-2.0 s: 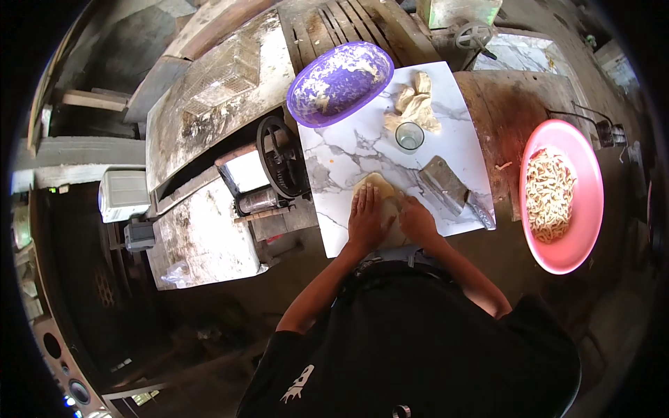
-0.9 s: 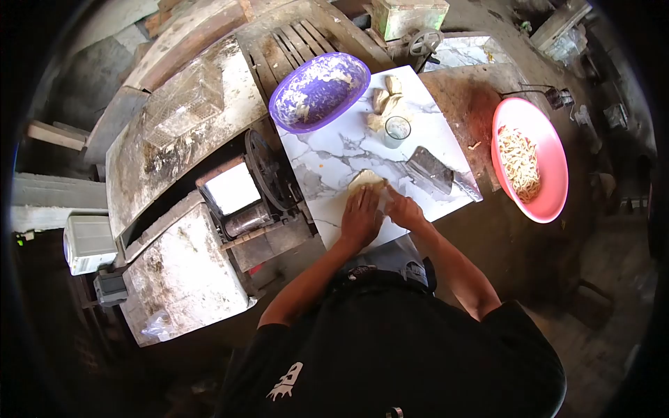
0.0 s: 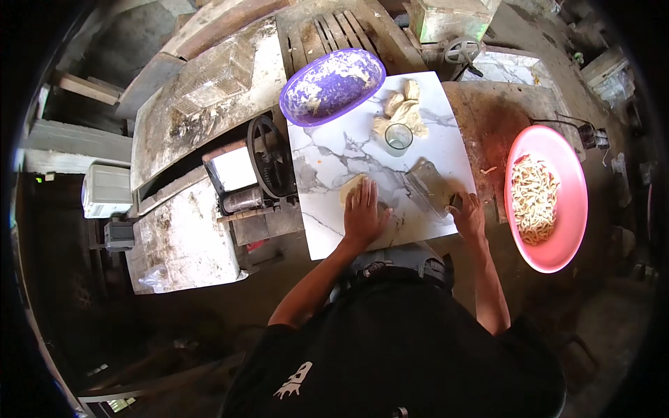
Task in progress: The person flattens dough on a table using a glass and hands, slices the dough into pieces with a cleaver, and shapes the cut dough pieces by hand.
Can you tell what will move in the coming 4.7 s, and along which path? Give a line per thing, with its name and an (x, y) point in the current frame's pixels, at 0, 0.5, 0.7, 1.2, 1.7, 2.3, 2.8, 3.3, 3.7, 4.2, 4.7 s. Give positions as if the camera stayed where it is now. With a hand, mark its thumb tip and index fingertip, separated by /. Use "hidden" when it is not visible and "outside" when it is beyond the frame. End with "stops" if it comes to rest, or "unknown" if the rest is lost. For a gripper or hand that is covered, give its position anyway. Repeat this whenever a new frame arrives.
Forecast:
steel cleaver: (434, 189) (425, 197) (391, 195) (374, 190) (370, 184) (375, 191) (389, 213) (404, 235) (403, 237) (402, 230) (412, 224)
left hand: (390, 210)/(374, 182) (370, 193)/(355, 173) (372, 189)/(361, 174) (368, 193)/(367, 184) (366, 194)/(365, 185) (367, 194)/(365, 182) (379, 203)/(376, 191) (383, 209)/(373, 185) (381, 212)/(371, 187) (385, 208)/(373, 186) (380, 189)/(370, 172)
right hand: (449, 212)/(459, 194) (442, 222)/(450, 207) (419, 230)/(420, 212) (388, 221)/(390, 205) (383, 213)/(385, 201) (390, 220)/(394, 211) (406, 247)/(411, 237) (411, 264)/(420, 257) (406, 264)/(417, 259) (414, 260)/(423, 251) (425, 260)/(432, 250)

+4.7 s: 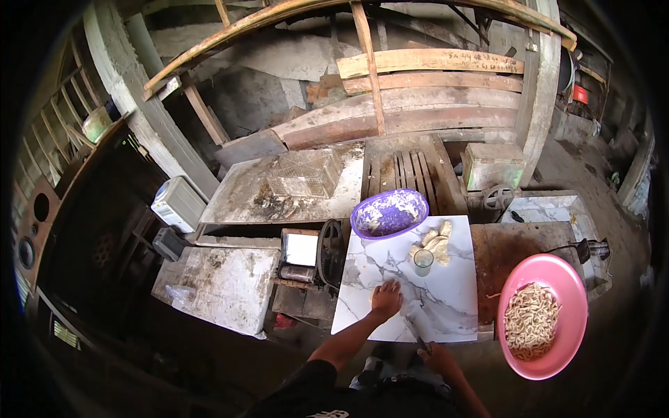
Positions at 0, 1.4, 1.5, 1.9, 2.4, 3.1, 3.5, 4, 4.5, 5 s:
steel cleaver: (417, 324) (413, 324) (413, 323) (411, 325) (413, 328) (415, 332) (416, 335) (404, 314) (394, 299) (389, 285)
thin dough strip: hidden (395, 294) (395, 295) (396, 295) (428, 294) hidden hidden hidden hidden hidden
left hand: (401, 296)/(398, 282) (396, 278)/(392, 276) (393, 273)/(388, 273) (393, 278)/(386, 270) (433, 284)/(434, 286) (512, 317)/(518, 304) (470, 298)/(473, 289) (380, 295)/(378, 285) (389, 299)/(389, 288) (388, 301)/(389, 291)
right hand: (419, 351)/(428, 348) (412, 349)/(422, 344) (411, 349)/(421, 345) (412, 351)/(422, 347) (412, 352)/(421, 347) (411, 349)/(416, 338) (415, 348)/(421, 342) (408, 337)/(415, 334) (395, 317)/(403, 313) (391, 304)/(400, 304)

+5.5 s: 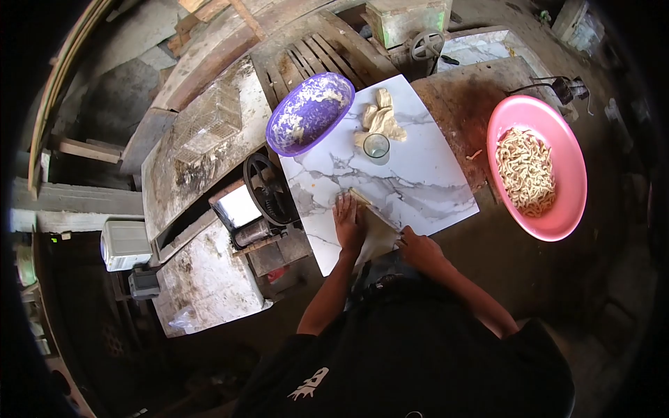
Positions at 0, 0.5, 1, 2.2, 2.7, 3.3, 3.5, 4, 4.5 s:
steel cleaver: (382, 218) (354, 201) (373, 214) (385, 228) (353, 207) (379, 227) (355, 214) (377, 227) (347, 211)
left hand: (361, 208)/(353, 197) (359, 208)/(354, 198) (358, 209)/(354, 199) (352, 209)/(350, 201) (354, 209)/(351, 202) (350, 210)/(347, 203) stops
right hand: (395, 243)/(405, 235) (367, 223)/(378, 218) (386, 236)/(396, 229) (398, 252)/(408, 245) (362, 224)/(373, 218) (391, 254)/(403, 246) (366, 235)/(377, 228) (391, 251)/(401, 243) (358, 230)/(368, 224)

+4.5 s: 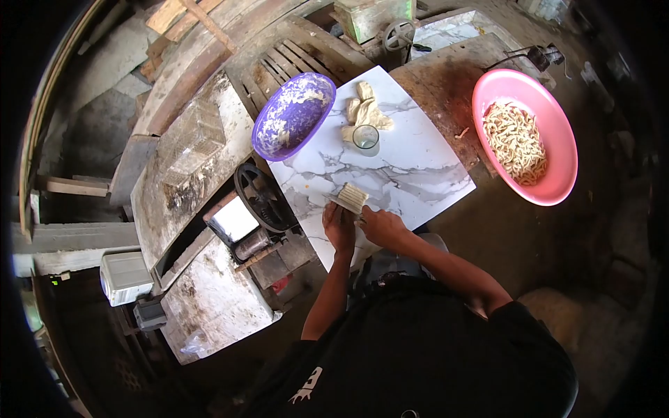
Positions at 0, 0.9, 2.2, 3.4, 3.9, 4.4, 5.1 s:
steel cleaver: (346, 206) (344, 209) (371, 226) (362, 227) (360, 228) (408, 207) (400, 184)
left hand: (347, 209)/(344, 203) (344, 209)/(340, 204) (341, 213)/(338, 208) (341, 215)/(337, 212) (340, 217)/(335, 213) (334, 217)/(330, 211) (339, 216)/(335, 216)
right hand: (360, 223)/(369, 216) (359, 229)/(369, 220) (386, 248)/(395, 238) (379, 248)/(390, 240) (376, 248)/(388, 240) (424, 218)/(432, 222) (417, 187)/(424, 179)

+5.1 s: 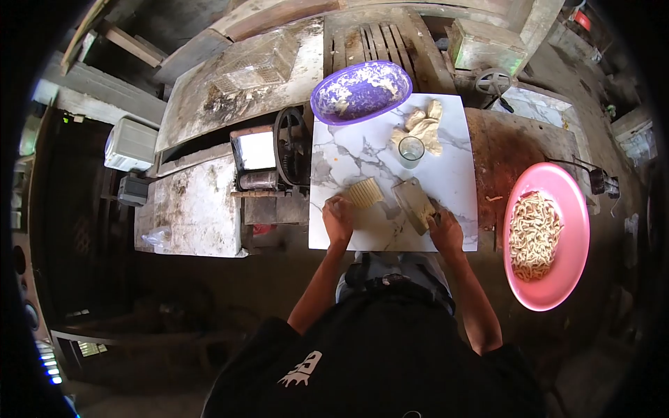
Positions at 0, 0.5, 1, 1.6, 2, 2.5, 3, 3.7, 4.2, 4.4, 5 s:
thin dough strip: hidden hidden hidden hidden hidden hidden hidden (344, 192) (343, 210) (360, 219) (437, 248)
left hand: (349, 201)/(345, 199) (351, 205)/(345, 198) (418, 234)/(423, 233) (463, 247)/(461, 246) (436, 235)/(437, 248) (351, 215)/(352, 221) (342, 194)/(339, 188) (346, 192)/(343, 189) (339, 197)/(341, 198) (353, 204)/(356, 206) (437, 239)/(434, 237)
right hand: (429, 218)/(438, 215) (431, 220)/(439, 211) (437, 246)/(434, 234) (471, 255)/(471, 248) (536, 235)/(536, 226) (488, 207)/(486, 197) (375, 185)/(369, 176) (379, 187)/(378, 181) (431, 219)/(428, 211) (535, 233)/(529, 226) (445, 257)/(449, 247)

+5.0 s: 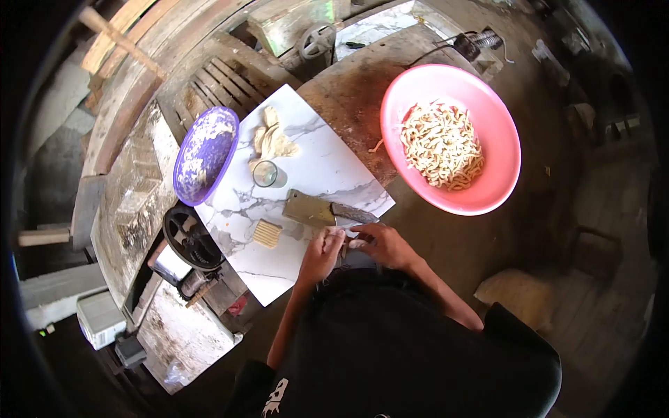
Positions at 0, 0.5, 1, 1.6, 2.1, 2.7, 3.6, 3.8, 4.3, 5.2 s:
thin dough strip: (346, 239) (388, 212) hidden hidden hidden hidden hidden hidden hidden hidden
thin dough strip: hidden hidden hidden hidden (251, 247) (253, 245) (351, 217) (367, 211) (461, 138) hidden
left hand: (340, 233)/(339, 230) (351, 217)/(352, 210) (258, 248)/(254, 246) (255, 242)/(253, 242) (252, 245)/(245, 240) (255, 244)/(253, 242) (336, 214)/(342, 207) (359, 213)/(365, 201) (263, 235)/(255, 231) (253, 239)/(251, 237)
right hand: (358, 242)/(357, 229) (393, 212)/(390, 205) (375, 171)/(366, 163) (270, 223)/(259, 219) (266, 228)/(264, 224) (322, 229)/(317, 223) (381, 218)/(372, 196) (372, 217)/(368, 201) (456, 139)/(460, 125) (312, 197)/(299, 191)

